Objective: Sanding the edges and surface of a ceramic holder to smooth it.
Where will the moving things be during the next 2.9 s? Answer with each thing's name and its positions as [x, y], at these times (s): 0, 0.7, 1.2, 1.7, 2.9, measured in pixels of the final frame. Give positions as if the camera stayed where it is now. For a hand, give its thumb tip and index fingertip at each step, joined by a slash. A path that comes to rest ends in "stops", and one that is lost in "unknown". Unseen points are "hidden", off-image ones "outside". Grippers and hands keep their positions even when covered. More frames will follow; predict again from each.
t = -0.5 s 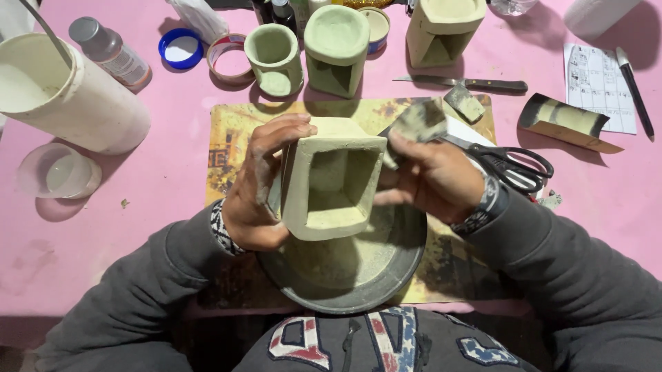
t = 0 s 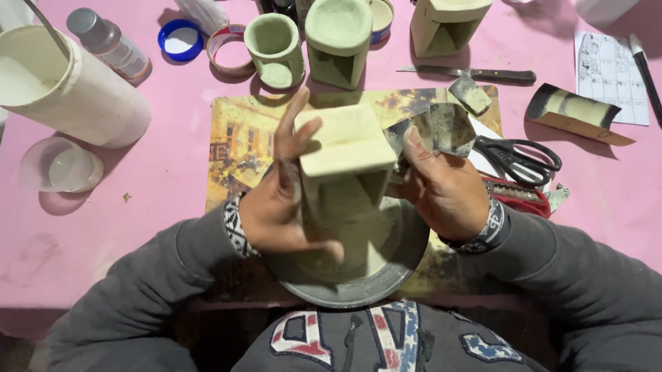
pale square ceramic holder: [344, 165] [337, 165] [343, 168] [342, 169] [325, 189]
worn gray sandpaper piece: [434, 131] [432, 125] [426, 122] [426, 125] [445, 167]
left hand: [340, 260]/[309, 122] [333, 214]/[300, 94] [331, 201]/[313, 109] [334, 208]/[307, 106] [303, 168]/[338, 163]
right hand: [415, 132]/[391, 148] [417, 129]/[381, 135] [408, 127]/[371, 142] [408, 129]/[372, 140] [403, 158]/[386, 158]

